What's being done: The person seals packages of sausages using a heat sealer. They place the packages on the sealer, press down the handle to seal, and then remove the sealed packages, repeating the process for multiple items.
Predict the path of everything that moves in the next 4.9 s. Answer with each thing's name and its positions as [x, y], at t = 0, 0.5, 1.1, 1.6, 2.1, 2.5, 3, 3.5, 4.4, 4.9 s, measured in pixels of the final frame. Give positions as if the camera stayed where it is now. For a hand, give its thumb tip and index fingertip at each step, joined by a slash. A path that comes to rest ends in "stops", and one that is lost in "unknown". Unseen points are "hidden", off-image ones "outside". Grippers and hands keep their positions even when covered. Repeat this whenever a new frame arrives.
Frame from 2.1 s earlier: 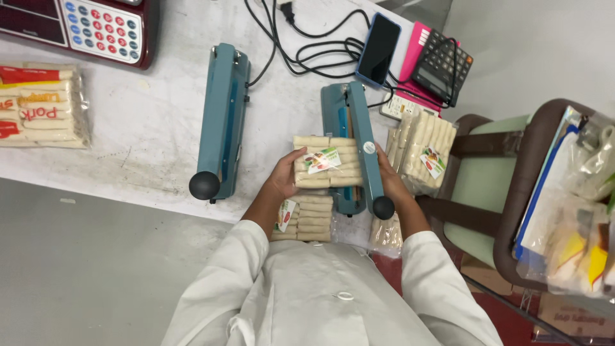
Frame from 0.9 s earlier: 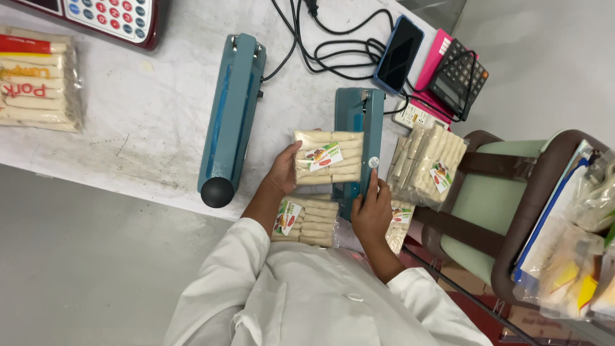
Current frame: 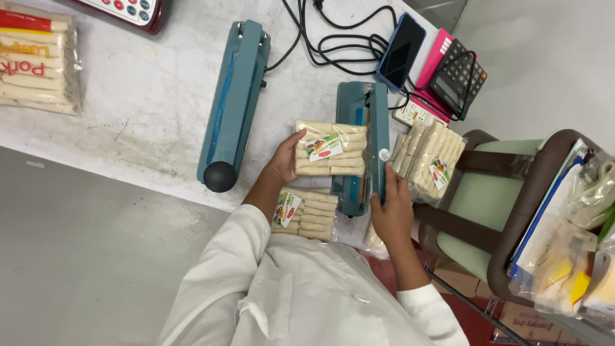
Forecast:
small clear pack of rolls: [331, 149] [329, 148] [302, 213] [305, 211] [302, 212] [310, 223] stops
small clear pack of rolls: [376, 240] [376, 240] [376, 240] [376, 240] [376, 240] [430, 262] [367, 206] [344, 154] [334, 144] [330, 143]
left hand: [309, 133]/[325, 141] [309, 129]/[325, 144] [291, 211]/[280, 200] [295, 197]/[270, 187] [293, 197]/[275, 188] [321, 221]/[322, 212] [352, 166]/[360, 183] [320, 124]/[337, 135] [312, 122]/[331, 129] [312, 120]/[332, 130]
right hand: [375, 202]/[388, 170] [360, 193]/[377, 167] [337, 225]/[345, 214] [342, 212]/[340, 217] [381, 248]/[370, 250] [432, 278]/[432, 286] [402, 202]/[401, 207] [387, 147]/[387, 149] [369, 193]/[383, 169] [368, 194]/[382, 168]

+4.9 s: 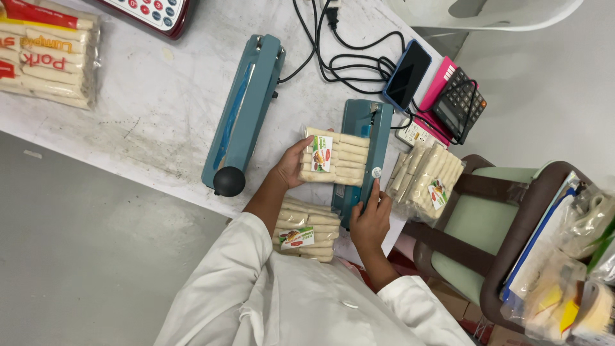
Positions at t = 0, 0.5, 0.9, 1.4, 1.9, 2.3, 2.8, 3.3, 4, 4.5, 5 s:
small clear pack of rolls: [334, 158] [333, 157] [334, 159] [309, 246] [314, 245] [342, 277] [386, 269] stops
small clear pack of rolls: [435, 183] [435, 183] [435, 183] [435, 183] [435, 183] [435, 183] [435, 183] [400, 261] [330, 169] [334, 158] [334, 155]
left hand: [317, 135]/[335, 145] [317, 134]/[335, 145] [318, 139]/[333, 150] [290, 233]/[286, 218] [290, 210]/[271, 191] [336, 263]/[309, 231] [383, 248]/[344, 228] [334, 216]/[349, 232] [309, 154]/[324, 158] [319, 142]/[332, 146] [318, 135]/[332, 141]
right hand: [364, 209]/[380, 185] [364, 208]/[380, 183] [366, 213]/[383, 184] [331, 243]/[342, 231] [338, 239]/[344, 232] [362, 277]/[351, 264] [422, 247]/[409, 240] [432, 290]/[428, 302] [412, 175]/[425, 156] [364, 209]/[379, 181] [362, 205]/[379, 179]

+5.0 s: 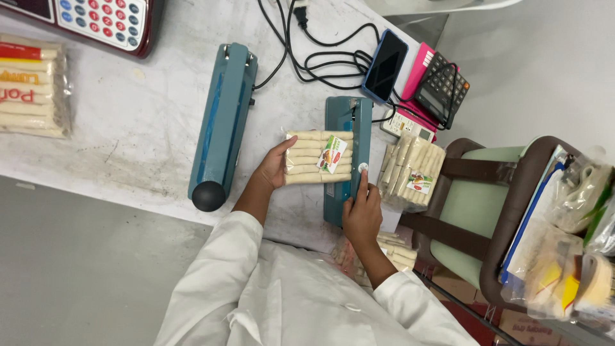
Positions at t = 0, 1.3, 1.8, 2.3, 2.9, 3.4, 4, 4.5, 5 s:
small clear pack of rolls: [319, 158] [294, 221] [294, 227] [294, 227] [294, 227] [294, 227] [294, 227] [294, 227] hidden
small clear pack of rolls: [418, 172] [418, 172] [419, 227] [329, 178] [322, 162] [320, 160] [319, 157] [320, 157] [299, 224]
left hand: [301, 139]/[316, 143] [289, 214]/[288, 211] [328, 212]/[335, 224] [312, 167]/[318, 170] [302, 152]/[316, 156] [306, 150]/[315, 154] [305, 148]/[314, 152] [306, 148]/[315, 151] [287, 218]/[285, 215]
right hand: [354, 204]/[367, 176] [419, 204]/[400, 204] [444, 259]/[439, 268] [374, 190]/[378, 168] [359, 210]/[373, 179] [352, 209]/[368, 179] [352, 207]/[367, 180] [354, 206]/[368, 180] [408, 202]/[399, 210]

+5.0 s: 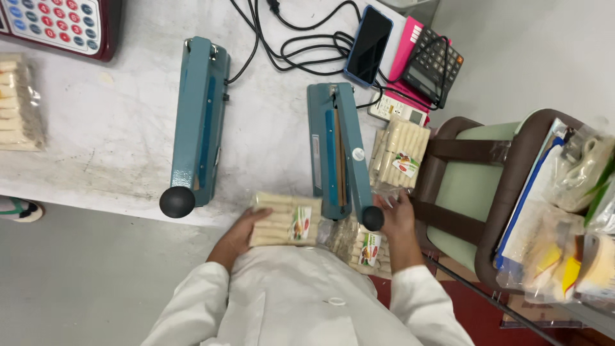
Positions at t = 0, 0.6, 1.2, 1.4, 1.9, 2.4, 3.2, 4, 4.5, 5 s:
small clear pack of rolls: [402, 155] [413, 194] [334, 222] [318, 175] [310, 164] [306, 156] [300, 154] [300, 151] [299, 152] [279, 217]
left hand: [275, 214]/[276, 211] [313, 207]/[321, 213] [328, 213]/[330, 210] [308, 166]/[313, 166] [288, 150]/[308, 148] [283, 144]/[301, 145] [278, 144]/[294, 143] [270, 140]/[288, 140] [270, 140]/[289, 142] [252, 208]/[266, 207]
right hand: [401, 189]/[395, 197] [447, 226]/[442, 234] [386, 235]/[386, 242] [372, 183]/[373, 192] [357, 155]/[357, 149] [384, 149]/[409, 124] [339, 195]/[351, 171] [350, 196]/[361, 168] [341, 193]/[352, 171] [396, 187]/[383, 190]

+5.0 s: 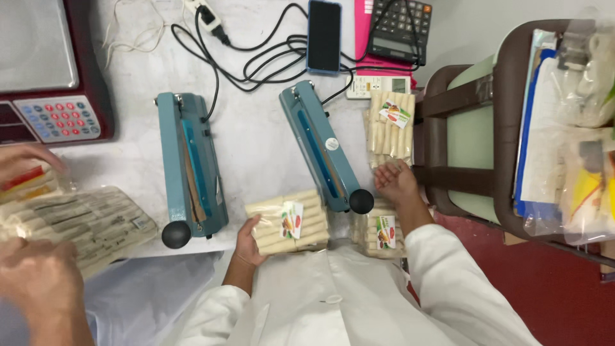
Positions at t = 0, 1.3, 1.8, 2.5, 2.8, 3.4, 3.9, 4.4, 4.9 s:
small clear pack of rolls: [392, 126] [297, 163] [296, 163] [286, 159] [284, 160] [282, 157] [281, 158] [285, 150] [281, 187]
left hand: [262, 220]/[278, 216] [273, 153]/[289, 149] [271, 161]/[287, 153] [259, 157]/[274, 149] [256, 158]/[272, 150] [253, 157]/[269, 147] [231, 166]/[245, 164] [193, 190]/[203, 191] [259, 187]/[267, 177]
right hand: [399, 159]/[387, 167] [341, 137]/[338, 142] [344, 193]/[339, 155] [344, 193]/[339, 160] [337, 190]/[335, 160] [338, 192]/[336, 159] [337, 190]/[334, 158] [338, 186]/[335, 155] [396, 165]/[393, 153]

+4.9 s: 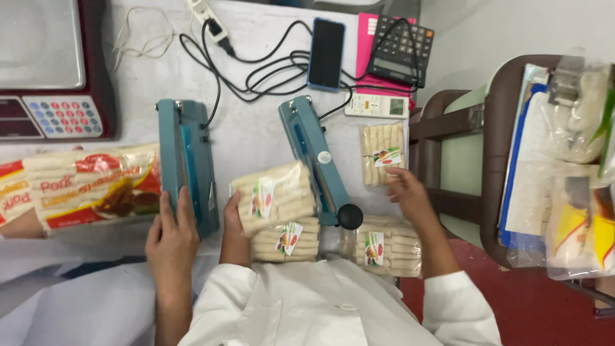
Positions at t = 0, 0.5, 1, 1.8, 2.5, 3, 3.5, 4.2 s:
small clear pack of rolls: [273, 196] [287, 235] stops
small clear pack of rolls: [383, 154] [383, 154] [397, 179] [283, 165] [282, 166] [279, 163] [275, 165] [275, 165]
left hand: [251, 195]/[260, 185] [193, 215]/[190, 196] [168, 206]/[173, 185] [166, 222]/[182, 199] [174, 221]/[189, 197] [176, 219]/[178, 194] [248, 162]/[265, 158] [247, 164]/[263, 159]
right hand: [386, 183]/[384, 171] [398, 182]/[391, 193] [430, 196]/[433, 203] [338, 153]/[354, 121] [333, 179]/[332, 175] [326, 195]/[338, 162] [325, 199]/[326, 170] [324, 199]/[324, 172]

